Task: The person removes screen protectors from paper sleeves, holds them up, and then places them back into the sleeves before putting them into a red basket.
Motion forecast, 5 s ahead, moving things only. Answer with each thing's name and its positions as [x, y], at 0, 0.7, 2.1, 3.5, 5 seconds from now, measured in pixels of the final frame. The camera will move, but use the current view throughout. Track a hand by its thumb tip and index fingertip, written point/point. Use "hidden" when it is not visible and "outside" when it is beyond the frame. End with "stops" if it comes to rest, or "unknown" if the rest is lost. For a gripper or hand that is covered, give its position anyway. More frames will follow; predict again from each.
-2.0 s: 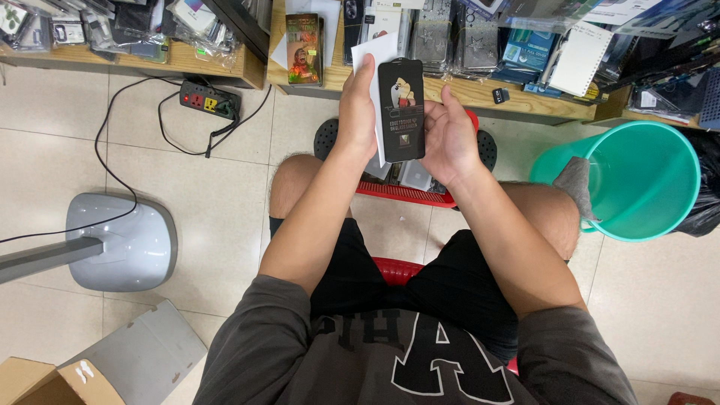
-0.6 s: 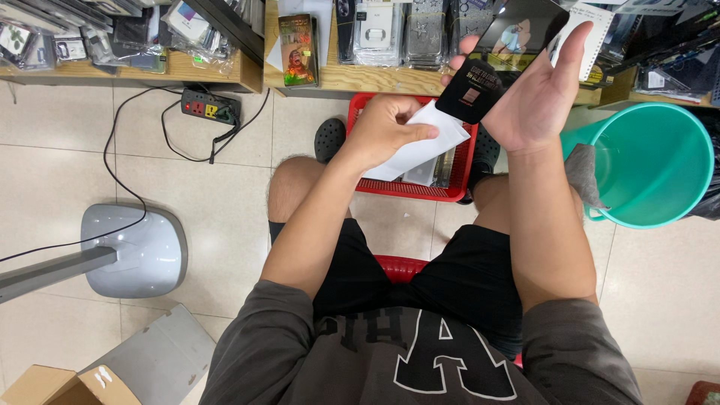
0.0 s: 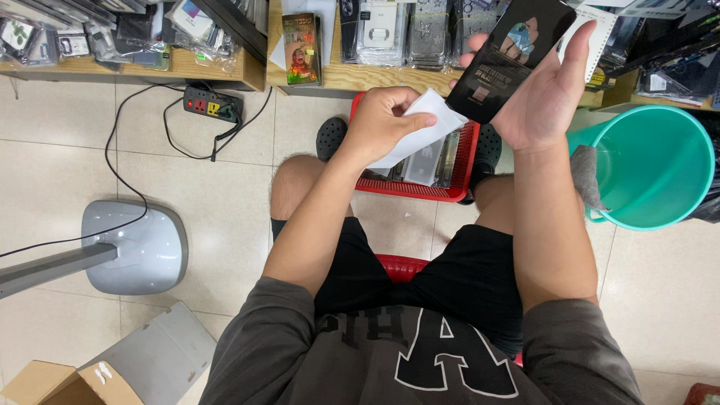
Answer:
black screen protector: [510, 58] [478, 63] hidden hidden hidden
white paper sleeve: [421, 130] [424, 149] [400, 96] [384, 146] [384, 146]
white paper sleeve: hidden hidden hidden [426, 154] [402, 65]
left hand: [434, 119]/[425, 119] [444, 121]/[443, 123] [398, 66]/[400, 74] [385, 55]/[392, 43] [393, 54]/[402, 56]
right hand: [588, 29]/[512, 23] [558, 44]/[501, 9] [415, 103]/[419, 87] [430, 167]/[444, 169] [401, 120]/[447, 47]

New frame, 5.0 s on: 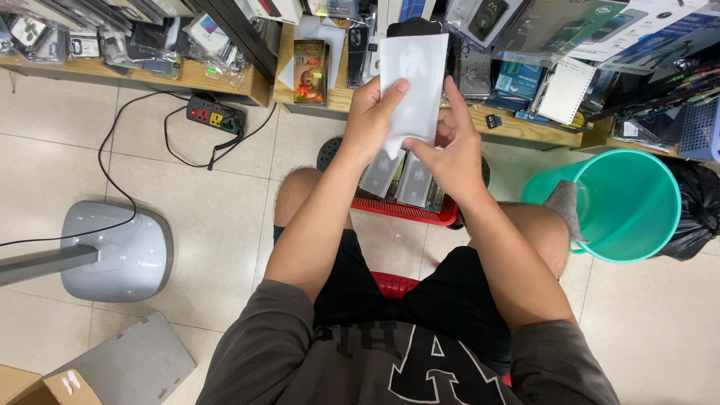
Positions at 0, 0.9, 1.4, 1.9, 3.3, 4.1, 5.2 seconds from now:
black screen protector: [414, 28] [449, 87] [506, 106] [448, 142] [415, 121] [398, 109] [419, 135]
white paper sleeve: [411, 92] [424, 147] [439, 175] [425, 162] [402, 133] [386, 120] [403, 140]
left hand: [404, 82]/[410, 85] [424, 119]/[462, 120] [447, 154]/[476, 161] [429, 115]/[471, 135] [396, 94]/[422, 91] [378, 83]/[419, 70] [407, 112]/[428, 99]
right hand: [406, 142]/[451, 81] [494, 94]/[477, 97] [548, 84]/[548, 84] [475, 98]/[478, 99] [462, 115]/[421, 99] [468, 132]/[440, 105] [411, 159]/[409, 97]

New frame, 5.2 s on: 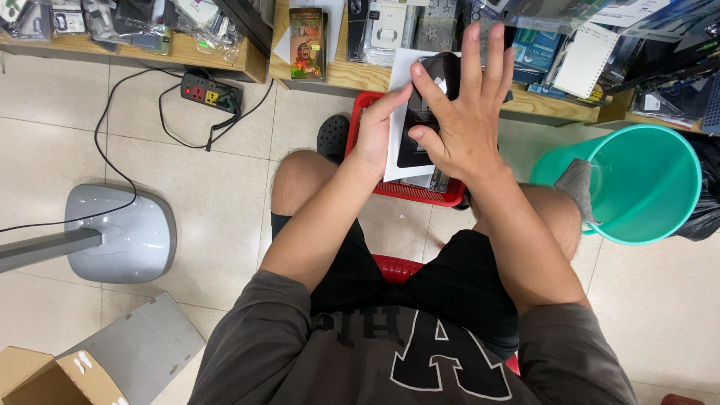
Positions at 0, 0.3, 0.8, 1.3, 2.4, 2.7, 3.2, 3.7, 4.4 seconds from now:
black screen protector: [423, 110] [414, 98] [397, 83] [409, 94] [392, 75] [386, 71] [400, 83] [436, 118] [432, 111]
white paper sleeve: [405, 117] [397, 107] [381, 92] [389, 101] [377, 85] [369, 84] [390, 91] [419, 121] [414, 115]
left hand: [409, 85]/[433, 70] [391, 68]/[420, 56] [366, 51]/[414, 33] [386, 62]/[417, 58] [359, 43]/[414, 27] [350, 40]/[407, 24] [375, 51]/[426, 47] [421, 84]/[460, 100] [417, 82]/[447, 79]
right hand: [414, 138]/[412, 67] [397, 159]/[391, 90] [395, 182]/[389, 121] [401, 152]/[396, 84] [413, 163]/[402, 104] [379, 186]/[362, 137] [422, 165]/[398, 111] [486, 106]/[480, 41] [467, 107]/[476, 35]

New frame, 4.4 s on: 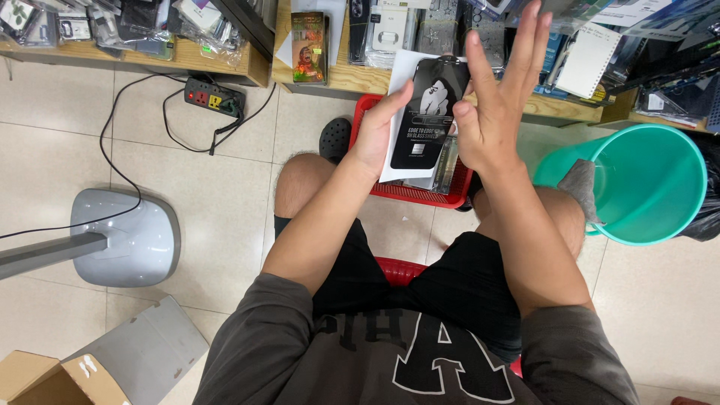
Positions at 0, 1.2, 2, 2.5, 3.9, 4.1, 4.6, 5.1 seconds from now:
black screen protector: [430, 114] [510, 106] [500, 108] [488, 98] [507, 85] [537, 70] [523, 74] [496, 62]
white paper sleeve: [412, 118] [408, 98] [412, 95] [414, 93] [441, 106] [450, 88] [460, 100] [455, 116]
left hand: [414, 86]/[444, 82] [402, 72]/[409, 56] [408, 72]/[412, 54] [409, 73]/[412, 57] [427, 87]/[438, 93] [437, 90]/[434, 102] [446, 105]/[441, 112] [454, 106]/[451, 112]
right hand: [464, 110]/[472, 38] [580, 60]/[541, 30] [564, 61]/[525, 35] [543, 47]/[501, 19] [562, 39]/[533, 17] [612, 32]/[587, 22] [599, 40]/[582, 46] [539, 65]/[530, 27]

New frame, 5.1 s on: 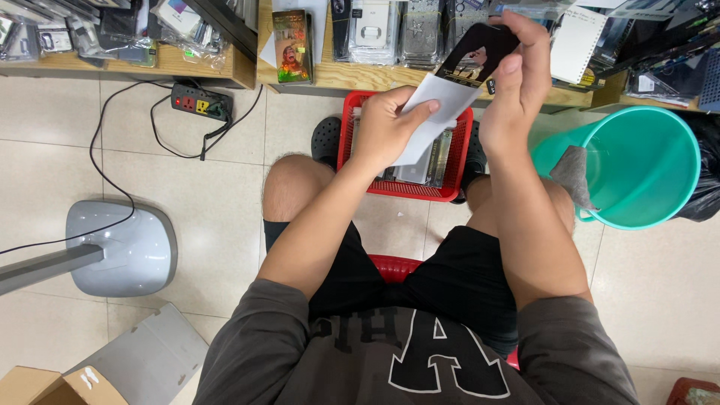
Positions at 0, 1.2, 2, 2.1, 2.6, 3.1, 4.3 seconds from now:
white paper sleeve: hidden [335, 156] [376, 135] [380, 139] [374, 146] stops
white paper sleeve: [414, 169] [414, 169] [414, 169] [414, 169] [414, 169] [409, 141] [398, 30]
left hand: [436, 104]/[434, 109] [428, 103]/[432, 97] [360, 66]/[352, 40] [368, 62]/[361, 41] [378, 56]/[381, 46] [381, 63]/[390, 61] [372, 49]/[362, 25]
right hand: [515, 60]/[505, 20] [458, 84]/[432, 91] [409, 130]/[410, 123] [404, 145]/[402, 148] [402, 157]/[396, 152] [408, 174]/[429, 158] [425, 40]/[426, 30]

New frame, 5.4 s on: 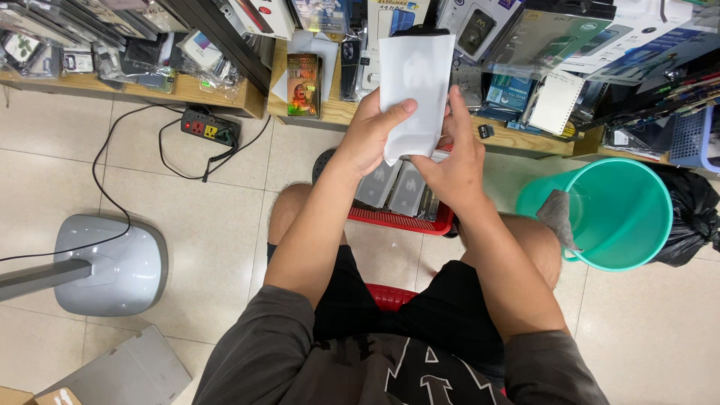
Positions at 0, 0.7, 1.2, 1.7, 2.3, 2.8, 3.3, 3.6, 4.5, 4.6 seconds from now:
black screen protector: [421, 32] [433, 59] [440, 77] [480, 123] [523, 135] [448, 152] [442, 141] [437, 140] [401, 113] [393, 109]
white paper sleeve: [414, 96] [409, 103] [419, 132] [447, 167] [447, 175] [434, 163] [432, 151] [428, 149] [392, 131] [388, 126]
left hand: [421, 99]/[423, 90] [392, 109]/[428, 80] [416, 125]/[437, 115] [448, 162]/[470, 167] [448, 143]/[477, 174] [432, 125]/[474, 148] [418, 119]/[467, 137] [415, 119]/[465, 135] [370, 91]/[421, 99] [362, 87]/[416, 91]
right hand: [411, 147]/[458, 89] [406, 155]/[412, 121] [472, 116]/[463, 96] [491, 117]/[491, 117] [581, 94]/[588, 116] [473, 106]/[472, 112] [536, 125]/[481, 91] [511, 137]/[457, 98] [427, 161]/[393, 147] [419, 165]/[388, 153]

